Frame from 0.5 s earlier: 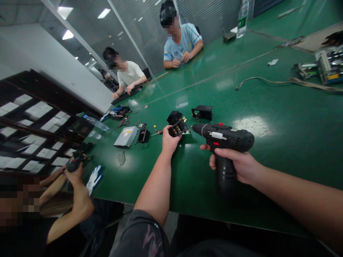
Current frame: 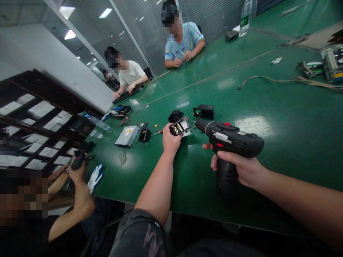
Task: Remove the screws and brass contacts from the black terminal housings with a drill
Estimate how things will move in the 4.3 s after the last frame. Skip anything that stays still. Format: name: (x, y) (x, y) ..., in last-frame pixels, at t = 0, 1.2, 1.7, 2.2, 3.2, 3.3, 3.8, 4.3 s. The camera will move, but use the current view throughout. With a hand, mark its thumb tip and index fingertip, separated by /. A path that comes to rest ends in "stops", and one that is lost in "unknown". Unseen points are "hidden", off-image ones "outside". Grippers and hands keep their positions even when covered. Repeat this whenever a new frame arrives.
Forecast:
black cordless drill: (228, 144) (221, 153) (222, 154) (221, 154) (221, 154) (221, 154) (218, 157) (217, 156)
black terminal housing with brass contacts: (181, 128) (191, 131) (188, 129) (189, 130) stops
left hand: (180, 134)/(173, 125) (188, 139)/(184, 125) (187, 138)/(181, 127) (188, 139)/(182, 127) (185, 130)/(183, 127) (184, 129)/(183, 127) (181, 127)/(183, 128) (181, 128)/(183, 129)
right hand: (213, 154)/(208, 147) (204, 165)/(202, 155) (204, 166)/(202, 155) (204, 166)/(202, 155) (203, 165)/(202, 158) (203, 166)/(202, 157) (201, 169)/(200, 159) (203, 172)/(204, 138)

